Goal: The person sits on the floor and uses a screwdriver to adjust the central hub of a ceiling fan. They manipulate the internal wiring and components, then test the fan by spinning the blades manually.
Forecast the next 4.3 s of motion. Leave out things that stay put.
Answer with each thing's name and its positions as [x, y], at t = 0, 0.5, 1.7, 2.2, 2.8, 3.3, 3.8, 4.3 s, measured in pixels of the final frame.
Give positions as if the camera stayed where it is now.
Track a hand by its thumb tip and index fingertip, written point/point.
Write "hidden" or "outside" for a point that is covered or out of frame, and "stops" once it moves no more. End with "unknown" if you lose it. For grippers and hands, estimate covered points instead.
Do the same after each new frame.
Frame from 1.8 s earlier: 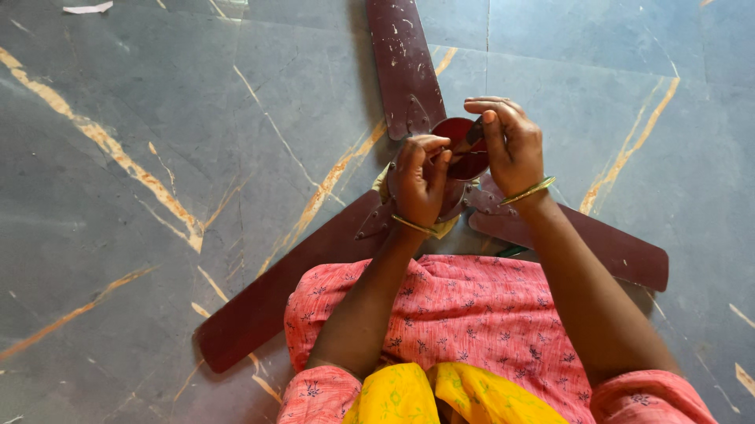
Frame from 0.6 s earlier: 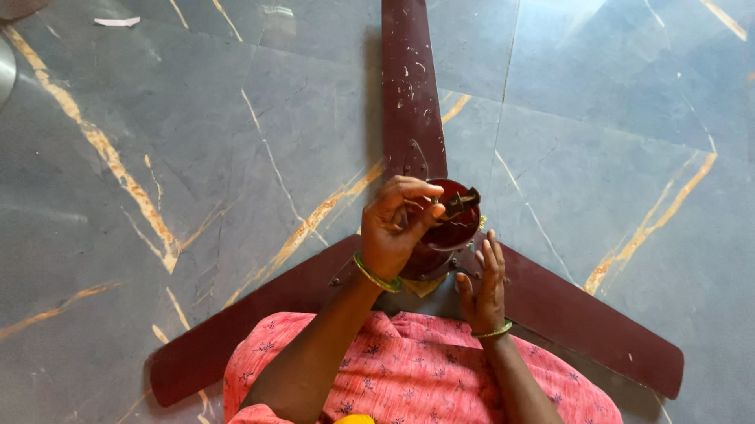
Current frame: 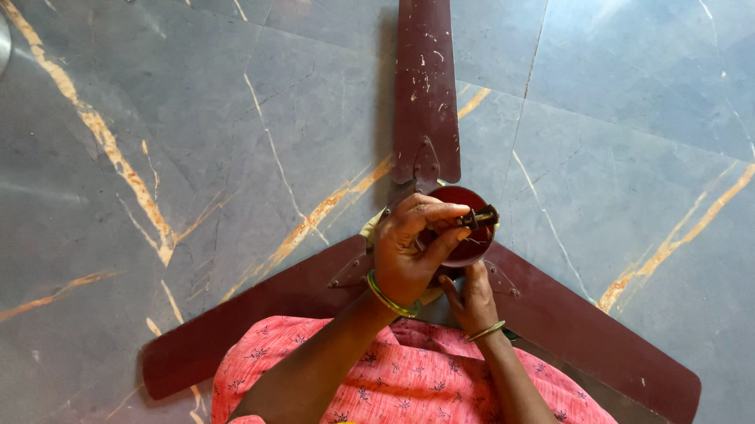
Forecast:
maroon three-blade ceiling fan: [432, 250] [429, 252] [424, 304] stops
left hand: [462, 230]/[460, 209] [467, 235]/[462, 212] outside outside [270, 297]/[272, 291] [274, 281]/[275, 272] [276, 287]/[273, 275] [382, 317]/[375, 292]
right hand: [442, 278]/[460, 249] [507, 260]/[523, 239] outside outside outside outside outside outside

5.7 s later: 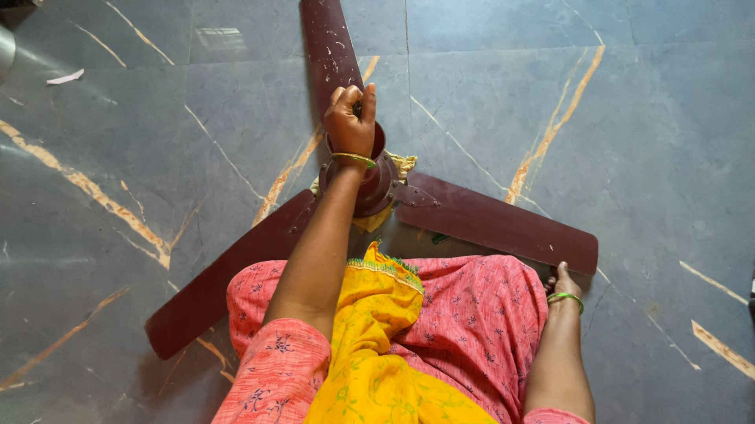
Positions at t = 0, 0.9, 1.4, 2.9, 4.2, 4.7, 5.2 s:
maroon three-blade ceiling fan: [366, 183] [367, 176] [366, 176] [343, 151] [392, 84] [385, 106] [385, 104]
left hand: [371, 87]/[359, 110] [369, 107]/[342, 105] [364, 108]/[342, 94] [346, 180]/[305, 175] [386, 216]/[394, 230] [381, 297]/[390, 281] [276, 292]/[283, 267]
right hand: [564, 253]/[554, 265] [566, 251]/[557, 260] [570, 251]/[561, 262] [562, 286]/[563, 303] [436, 336]/[428, 329] [398, 388]/[379, 384] [398, 374]/[381, 370]

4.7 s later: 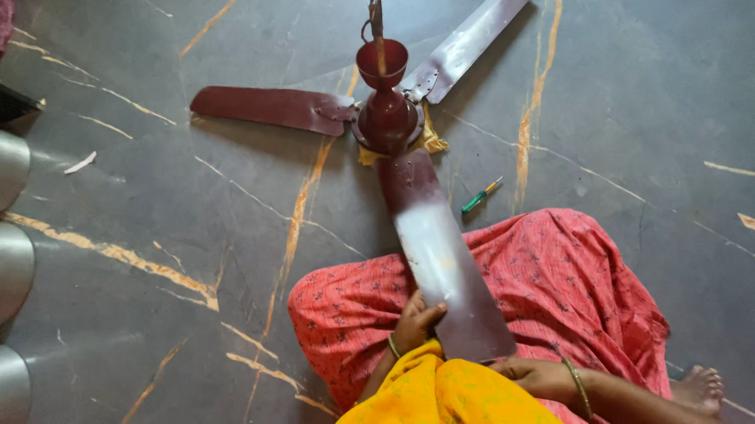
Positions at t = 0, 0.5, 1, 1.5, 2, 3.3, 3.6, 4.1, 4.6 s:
maroon three-blade ceiling fan: [387, 120] [390, 118] [384, 122] [381, 121] [375, 118] [369, 124] [373, 131] [391, 162] [398, 170]
left hand: [442, 306]/[445, 287] [339, 331]/[337, 304] [238, 319]/[242, 308] [225, 301]/[224, 297] [291, 209]/[272, 201] [369, 172]/[335, 140] [361, 173]/[339, 144] [376, 201]/[356, 172] [388, 207]/[363, 179]
right hand: [493, 393]/[470, 394] [491, 378]/[470, 379] [493, 326]/[480, 331] [509, 261]/[491, 254] [493, 205]/[480, 191] [462, 137]/[464, 151] [465, 151]/[468, 165] [483, 181]/[485, 193] [482, 204]/[476, 205]

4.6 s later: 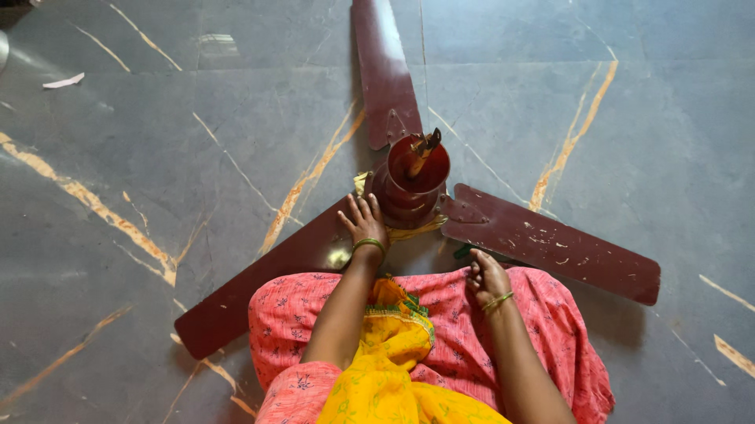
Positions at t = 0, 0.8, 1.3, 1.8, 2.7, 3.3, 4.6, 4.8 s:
maroon three-blade ceiling fan: [407, 193] [412, 197] [428, 209] [428, 209] [432, 209] stops
left hand: [386, 227]/[370, 192] [389, 235]/[369, 202] [411, 175]/[402, 156] [430, 163]/[425, 152] [438, 160]/[438, 152] [440, 157]/[439, 149] [437, 153]/[438, 143] [436, 152]/[437, 143]
right hand: [481, 251]/[475, 251] [476, 264]/[472, 261] [473, 279]/[467, 278] [486, 283]/[482, 278] [485, 251]/[490, 239] [481, 255]/[483, 246] [478, 258]/[481, 251] unknown

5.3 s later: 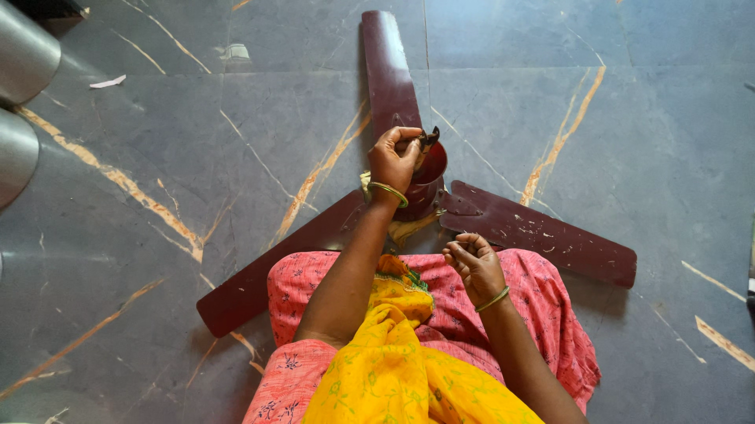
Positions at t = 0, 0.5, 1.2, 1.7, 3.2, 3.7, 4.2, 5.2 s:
left hand: [417, 140]/[418, 132] [415, 136]/[416, 131] [418, 136]/[418, 130] [421, 134]/[417, 129] [428, 137]/[422, 131] [411, 153]/[404, 136] [376, 245]/[355, 212] [355, 232]/[358, 206]
right hand: [457, 246]/[459, 239] [456, 247]/[457, 240] [454, 248]/[457, 241] [454, 249]/[455, 241] [453, 253]/[456, 247] [466, 254]/[468, 247] [481, 236]/[473, 243] [460, 254]/[472, 243]

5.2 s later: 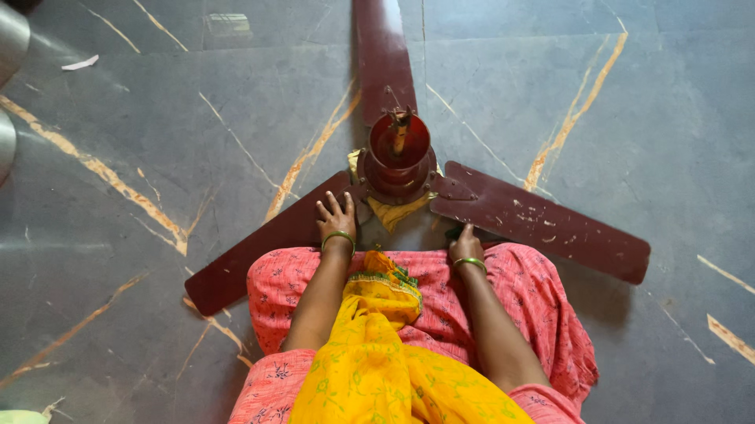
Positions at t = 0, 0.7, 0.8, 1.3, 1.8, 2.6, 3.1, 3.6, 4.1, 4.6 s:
green-handled screwdriver: hidden [418, 236] [445, 229] [569, 273] hidden hidden hidden hidden hidden hidden
left hand: [344, 218]/[346, 191] [360, 236]/[345, 202] [364, 232]/[345, 200] [398, 197]/[377, 166] [397, 164]/[366, 134] [411, 118]/[395, 108] [412, 122]/[396, 109] [413, 123]/[398, 106] [417, 123]/[393, 114] [419, 123]/[395, 116]
right hand: [455, 238]/[468, 226] [409, 246]/[407, 235] [434, 238]/[434, 225] [570, 273]/[574, 265] [562, 269]/[572, 265] [430, 278]/[427, 269] [422, 284]/[424, 271] [427, 255]/[423, 250] [432, 152]/[432, 146] [430, 114]/[430, 107]

